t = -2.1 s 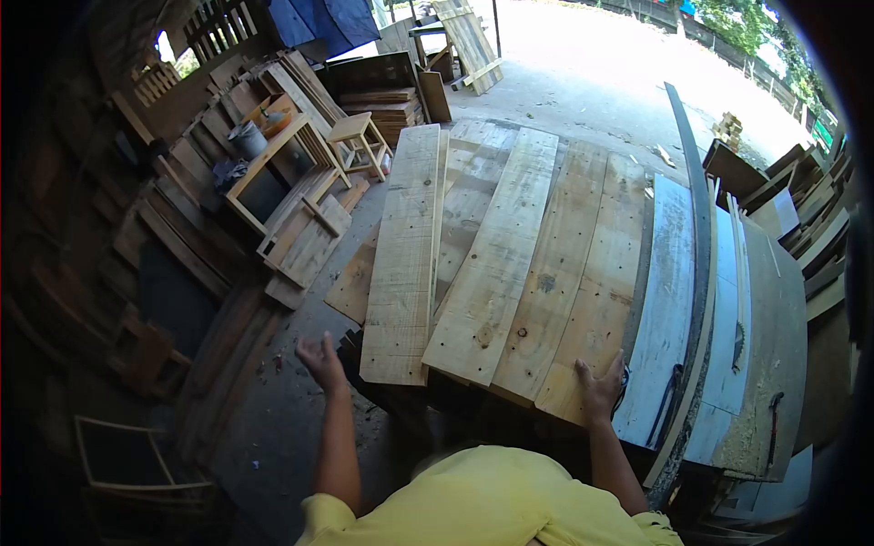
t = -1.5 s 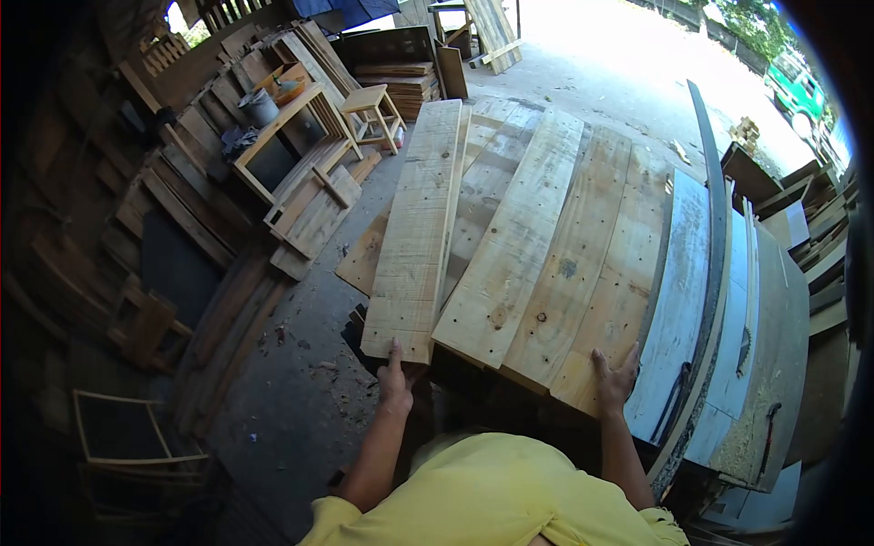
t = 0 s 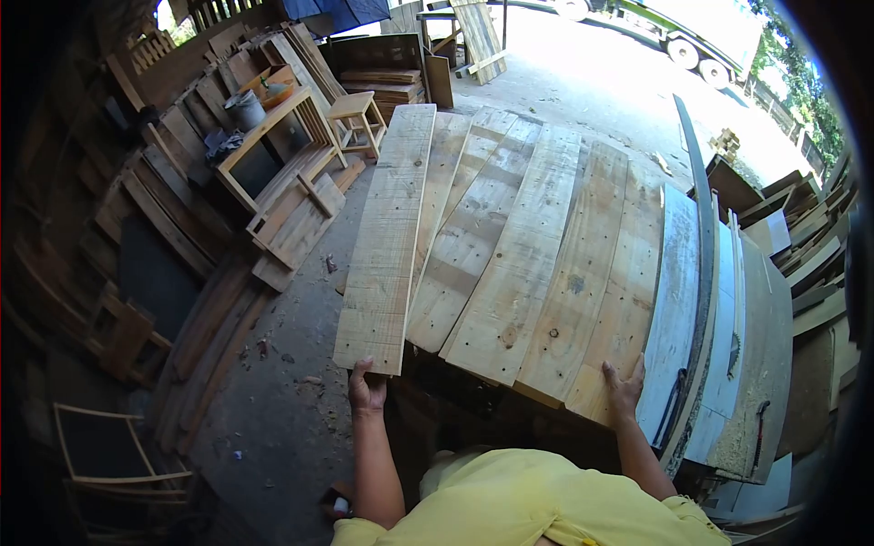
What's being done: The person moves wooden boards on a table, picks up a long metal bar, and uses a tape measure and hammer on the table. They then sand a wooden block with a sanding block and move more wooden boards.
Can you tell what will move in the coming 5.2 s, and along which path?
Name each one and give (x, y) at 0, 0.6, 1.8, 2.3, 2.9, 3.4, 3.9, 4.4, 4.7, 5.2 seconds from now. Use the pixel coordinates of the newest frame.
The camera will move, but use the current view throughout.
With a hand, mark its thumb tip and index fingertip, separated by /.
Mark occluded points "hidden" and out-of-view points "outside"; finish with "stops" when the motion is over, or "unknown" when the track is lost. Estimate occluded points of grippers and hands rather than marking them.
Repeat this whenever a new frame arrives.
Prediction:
pale rough-sawn wooden board: (386, 232) (393, 237) (393, 233) (393, 233) (393, 233) (403, 219) (432, 206) (474, 213) (469, 232) (469, 232)
pale knotty wooden board: (522, 255) (522, 255) (529, 238) (514, 231) (527, 248) stops
brown stained wooden board: (437, 191) (437, 191) (437, 191) (437, 191) (437, 191) (437, 191) (437, 191) (437, 191) (416, 207) (420, 202)
left hand: (369, 360)/(364, 340) (363, 358)/(359, 340) (548, 294)/(506, 254) (531, 278)/(507, 237) (526, 262)/(497, 227) (408, 219)/(362, 199) (448, 227)/(416, 201) (498, 206)/(468, 191) (426, 222)/(388, 200) (441, 215)/(400, 190)

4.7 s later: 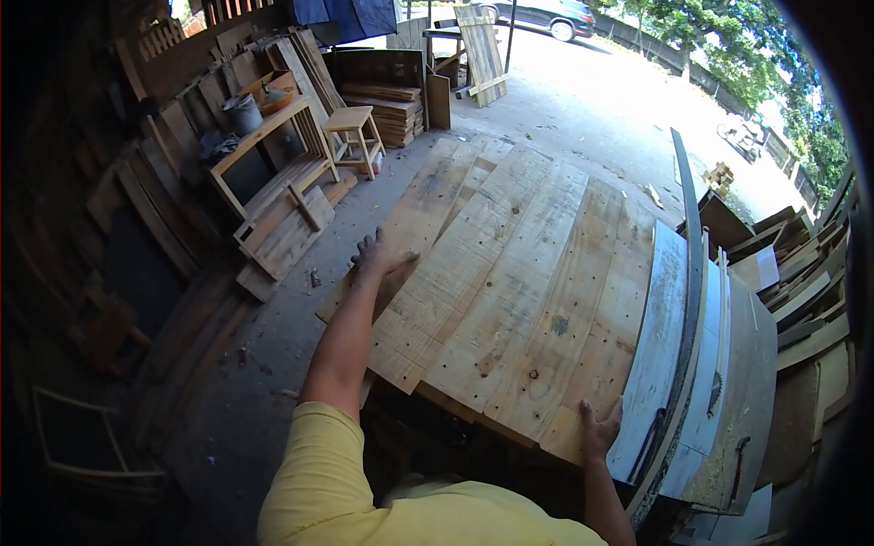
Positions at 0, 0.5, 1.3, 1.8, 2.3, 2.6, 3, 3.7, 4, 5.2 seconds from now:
brown stained wooden board: (403, 239) (407, 233) (394, 260) (390, 268) (400, 256) (377, 259) (393, 255) (418, 232) (424, 220) (425, 227)
left hand: (412, 253)/(376, 226) (428, 246)/(388, 216) (321, 301)/(296, 306) (342, 345)/(319, 332) (331, 347)/(313, 332) (303, 307)/(291, 307) (326, 292)/(311, 297) (394, 220)/(373, 216) (412, 219)/(390, 220) (418, 217)/(391, 223)
right hand: (584, 405)/(622, 398) (584, 406)/(624, 400) (585, 404)/(622, 398) (586, 404)/(622, 398) (587, 403)/(621, 398) (586, 404)/(621, 397) (586, 403)/(621, 398) (595, 397)/(625, 397) (597, 397)/(624, 396) (615, 338)/(624, 350)

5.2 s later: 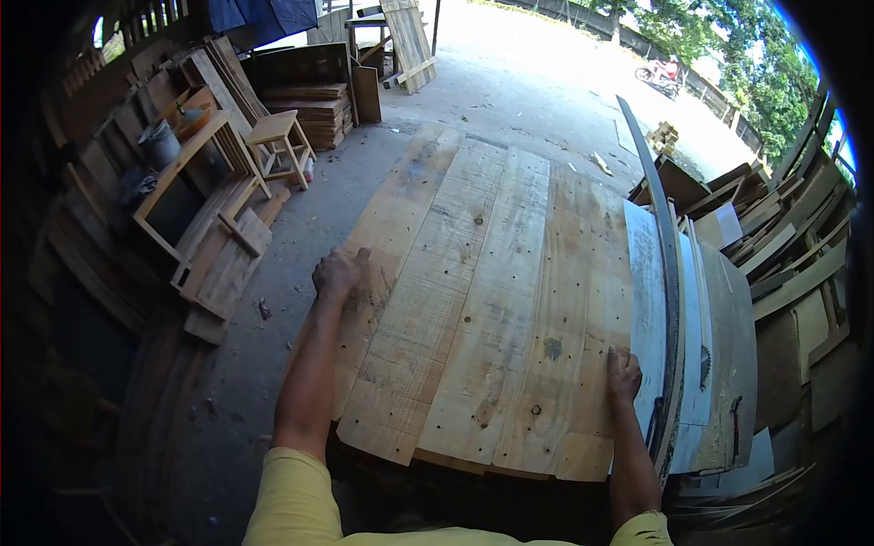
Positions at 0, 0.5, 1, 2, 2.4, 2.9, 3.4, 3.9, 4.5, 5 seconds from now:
brown stained wooden board: (376, 253) (371, 260) (365, 238) stops
long dark weathered bar: (672, 300) (672, 300) (672, 300) (672, 300) (672, 300) (672, 300) (672, 300) (672, 300) (680, 440) (675, 418)
thin wooden strip: (680, 334) (680, 334) (680, 334) (680, 334) (680, 334) (680, 334) (662, 360) (655, 368) (632, 354) (643, 361)
left hand: (368, 249)/(337, 259) (356, 257)/(330, 242) (304, 545)/(293, 536) (335, 538)/(328, 527) (324, 536)/(315, 525) outside outside/(611, 540) (675, 431)/(664, 421) (658, 438)/(647, 421) (672, 443)/(668, 443)
right hand: (612, 349)/(620, 357) (621, 354)/(625, 357) outside outside outside outside (634, 521)/(656, 510) (635, 515)/(640, 504) (665, 504)/(665, 507) (652, 499)/(643, 508)

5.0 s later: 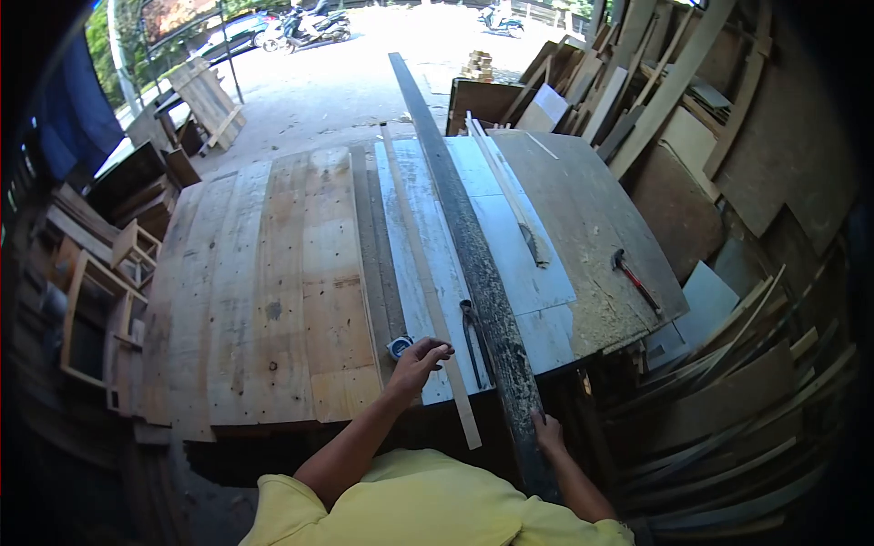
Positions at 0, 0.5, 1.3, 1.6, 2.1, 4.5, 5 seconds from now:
long dark weathered bar: (494, 314) (494, 306) (493, 309) (486, 294) (488, 338) (507, 406) (507, 406)
left hand: (443, 347)/(448, 348) (453, 339)/(458, 341) (485, 346)/(488, 350) (437, 355)/(441, 358) (518, 412)/(503, 420) outside outside
right hand: (532, 410)/(538, 421) (534, 408)/(541, 423) (533, 408)/(538, 426) (535, 409)/(538, 424) (552, 487)/(554, 499) outside outside

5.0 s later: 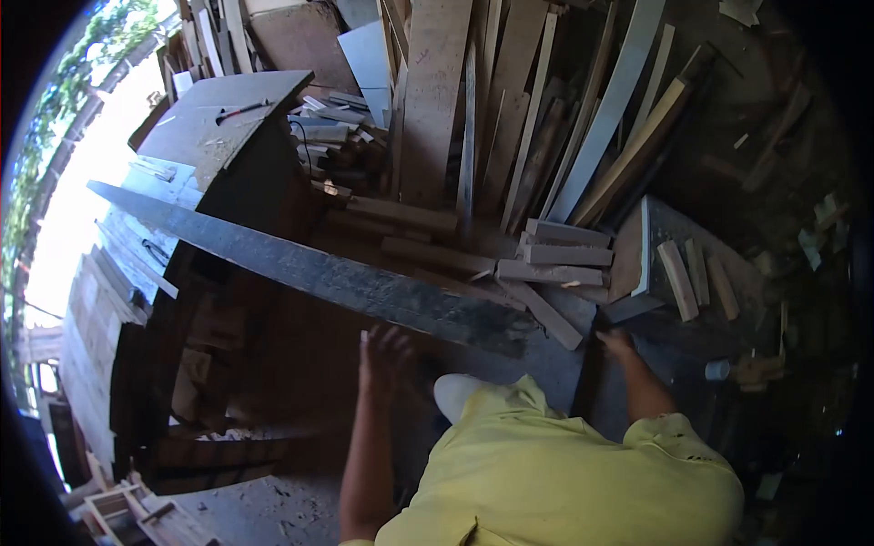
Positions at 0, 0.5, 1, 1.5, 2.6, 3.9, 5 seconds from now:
long dark weathered bar: (287, 262) (297, 265) (268, 295) (178, 223) (145, 220) (150, 232) (148, 234)
red-handled claw hammer: (240, 111) (240, 111) (240, 111) (240, 111) (232, 111) (142, 186) (140, 200)
left hand: (361, 332)/(379, 322) (420, 338)/(422, 331) (374, 395)/(376, 407) (234, 285)/(214, 295) (193, 243)/(190, 257) (194, 256)/(209, 269) (191, 259)/(209, 276)
right hand: (595, 336)/(604, 341) (614, 289)/(612, 282) (569, 259)/(569, 262) (454, 192)/(460, 194) (248, 108)/(252, 104) (157, 176)/(161, 174) (155, 186)/(162, 181)

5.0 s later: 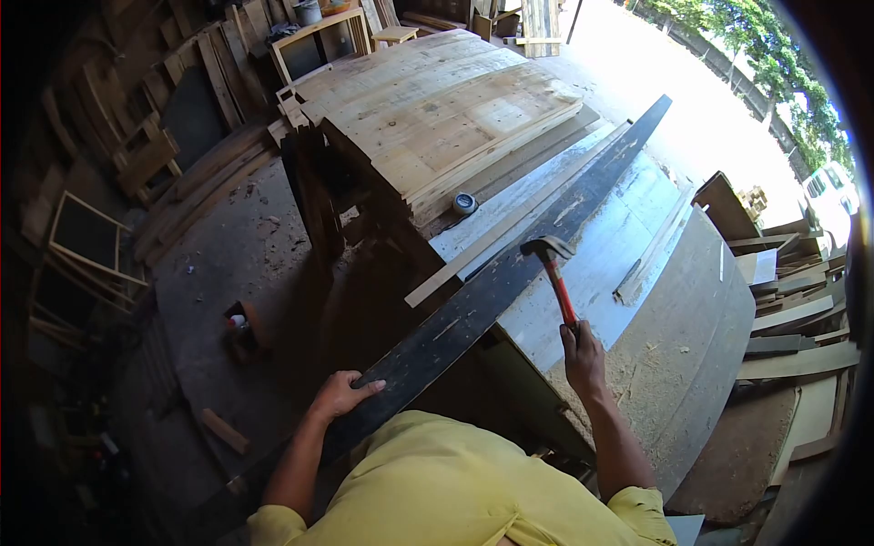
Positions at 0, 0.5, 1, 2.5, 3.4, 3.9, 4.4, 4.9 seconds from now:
long dark weathered bar: (498, 287) (496, 284) (496, 282) (540, 244) (540, 244) (555, 243) (537, 290) (540, 289)
red-handled claw hammer: (559, 284) (593, 248) (545, 275) (620, 176) (615, 178) (682, 280) (683, 361) (687, 369)
left hand: (384, 386)/(366, 392) (382, 385)/(362, 390) (380, 386)/(361, 392) (350, 411)/(330, 412) (356, 413)/(325, 406) (357, 433)/(324, 419) (387, 450)/(383, 434) (403, 444)/(367, 406)
right hand: (562, 329)/(572, 336) (574, 295)/(576, 302) (555, 304)/(564, 311) (614, 194)/(619, 197) (613, 190)/(617, 195) (669, 305)/(673, 309) (676, 390)/(685, 386) (582, 350)/(594, 335)

